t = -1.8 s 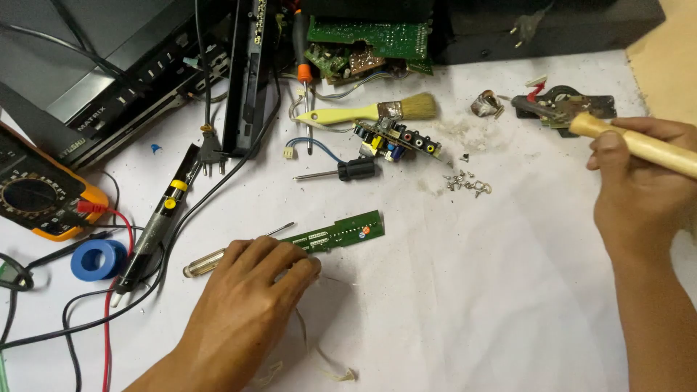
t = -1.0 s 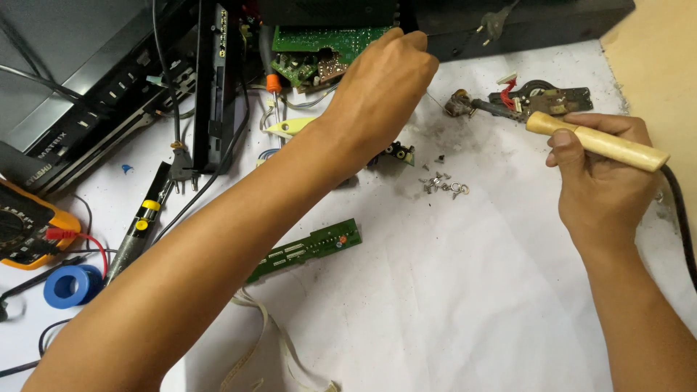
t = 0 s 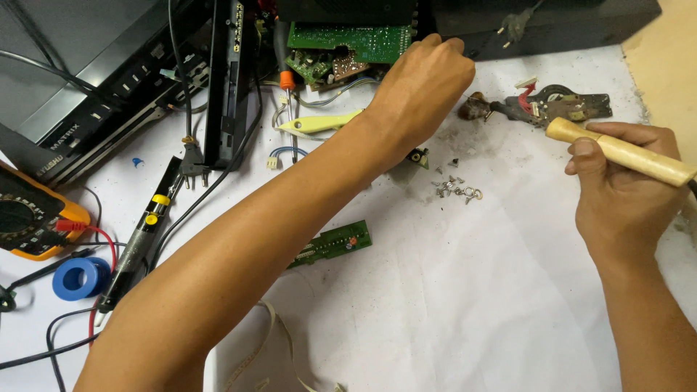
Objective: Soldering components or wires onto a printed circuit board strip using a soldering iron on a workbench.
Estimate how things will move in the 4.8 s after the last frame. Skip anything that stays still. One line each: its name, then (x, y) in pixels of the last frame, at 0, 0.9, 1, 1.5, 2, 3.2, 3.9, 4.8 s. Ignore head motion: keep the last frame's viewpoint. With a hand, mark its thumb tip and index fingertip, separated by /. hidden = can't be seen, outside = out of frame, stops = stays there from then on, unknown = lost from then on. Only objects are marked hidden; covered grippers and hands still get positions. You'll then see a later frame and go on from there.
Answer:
left hand: (410, 84)/(438, 100) (431, 83)/(451, 102) (429, 82)/(452, 99) (424, 80)/(452, 96) (433, 75)/(455, 91) (427, 77)/(450, 94) (414, 78)/(438, 96) (414, 78)/(439, 99)
right hand: (586, 132)/(603, 131) (596, 130)/(615, 130) (597, 131)/(619, 128) (581, 136)/(600, 135) (574, 133)/(587, 134) (593, 130)/(603, 132) (577, 134)/(592, 133) (578, 133)/(594, 133)

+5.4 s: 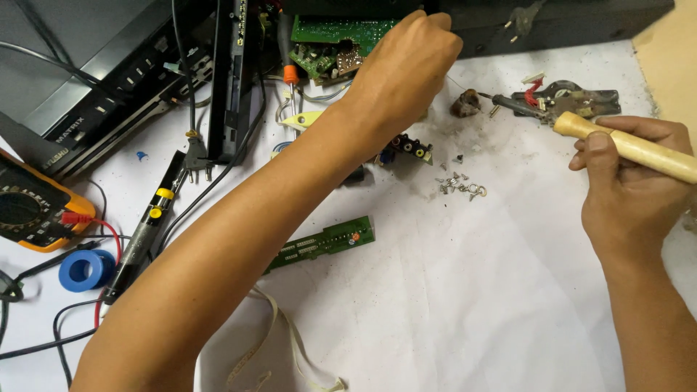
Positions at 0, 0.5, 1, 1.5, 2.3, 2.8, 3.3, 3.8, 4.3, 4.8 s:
wooden-handled soldering iron: (584, 130) (585, 129) (586, 130) (586, 129) (587, 129) (588, 129) (589, 129) (589, 129) (596, 135) (482, 214)
thin solder wire: (453, 82) (455, 87) hidden hidden (456, 84) hidden hidden hidden (334, 96) (271, 248)
left hand: (404, 63)/(422, 79) (408, 74)/(428, 87) (414, 73)/(437, 91) (411, 74)/(436, 91) (403, 68)/(428, 82) (415, 74)/(437, 90) (408, 73)/(433, 88) (407, 72)/(431, 87) (357, 125)/(355, 135) (260, 246)/(252, 245)
right hand: (599, 128)/(613, 126) (601, 126)/(614, 128) (601, 127)/(617, 127) (603, 126)/(616, 128) (604, 127)/(617, 125) (604, 126)/(618, 127) (606, 126)/(620, 124) (608, 128)/(623, 125) (648, 152)/(635, 138) (521, 217)/(519, 207)

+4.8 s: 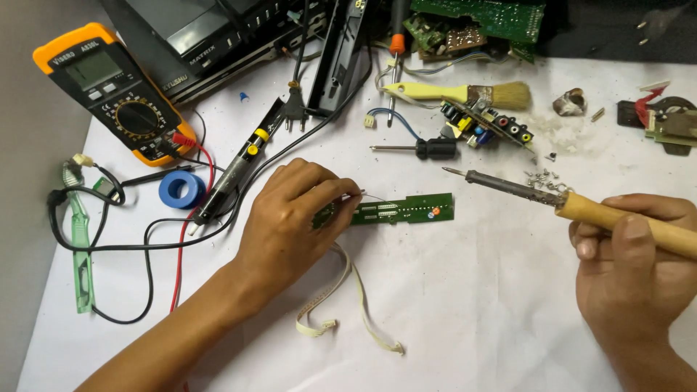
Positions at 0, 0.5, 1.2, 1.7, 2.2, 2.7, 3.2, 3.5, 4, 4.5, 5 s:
wooden-handled soldering iron: (580, 209) (544, 217) (543, 226) (538, 226) (533, 231) (528, 232) stops
right hand: (633, 215)/(623, 209) (586, 214)/(581, 219) (585, 222)/(577, 226) (578, 221)/(574, 226) (570, 227)/(565, 227) (566, 228)/(565, 230) (567, 228)/(562, 230) stops

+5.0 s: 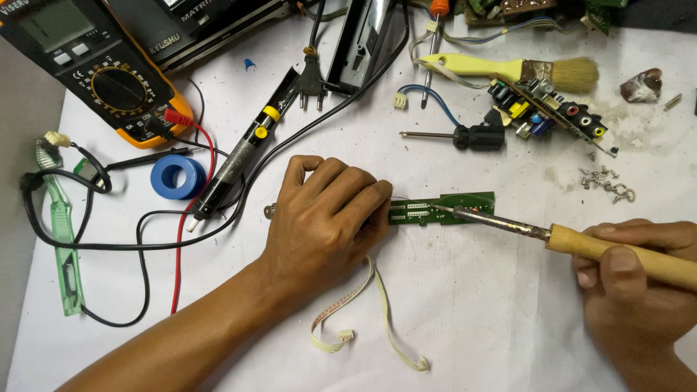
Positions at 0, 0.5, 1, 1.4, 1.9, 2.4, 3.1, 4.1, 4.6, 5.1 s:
right hand: (617, 242)/(610, 241) (618, 241)/(607, 241) (617, 245)/(612, 243) (618, 245)/(612, 251) (618, 247)/(610, 245) (616, 246)/(613, 247) (618, 249)/(611, 247) (614, 252)/(611, 250) (617, 254)/(613, 250) (618, 257)/(610, 252)

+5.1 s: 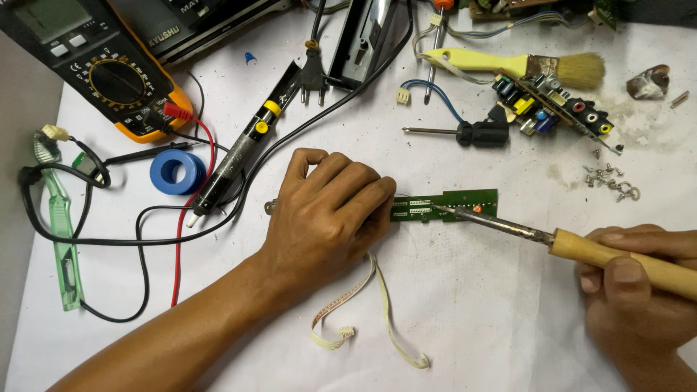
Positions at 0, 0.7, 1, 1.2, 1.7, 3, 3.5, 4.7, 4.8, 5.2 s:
right hand: (622, 256)/(614, 250) (636, 247)/(624, 249) (631, 243)/(618, 249) (632, 243)/(624, 248) (628, 244)/(620, 242) (626, 251)/(618, 257) (618, 248)/(617, 251) stops

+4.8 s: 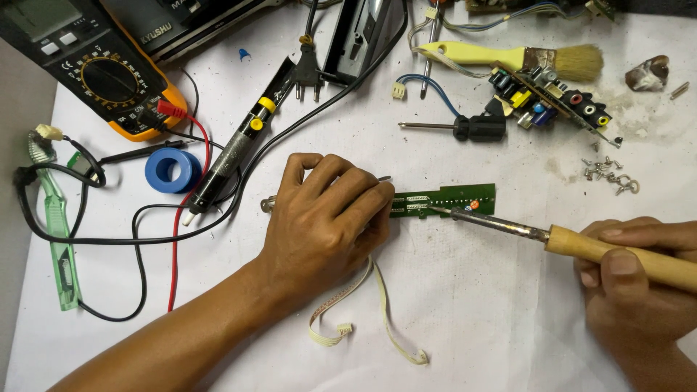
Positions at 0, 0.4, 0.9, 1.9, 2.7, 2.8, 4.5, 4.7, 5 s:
wooden-handled soldering iron: (570, 244) (569, 244) (570, 244) (590, 236) (603, 223) (614, 220) hidden outside (636, 224)
thin solder wire: hidden hidden hidden (400, 197) (410, 201) (404, 207) (401, 204) (406, 207) (412, 214)
left hand: (384, 186)/(388, 193) (384, 186)/(388, 190) (387, 187)/(388, 191) (385, 188)/(384, 189) (382, 194)/(382, 196) (382, 203)/(383, 204) (379, 202)/(377, 199) (384, 204)/(382, 198) (391, 210)/(392, 210)
right hand: (617, 246)/(618, 244) (618, 247)/(616, 243) (619, 246)/(618, 246) (646, 235)/(637, 238) (662, 226)/(646, 223) (676, 225)/(652, 224) unknown

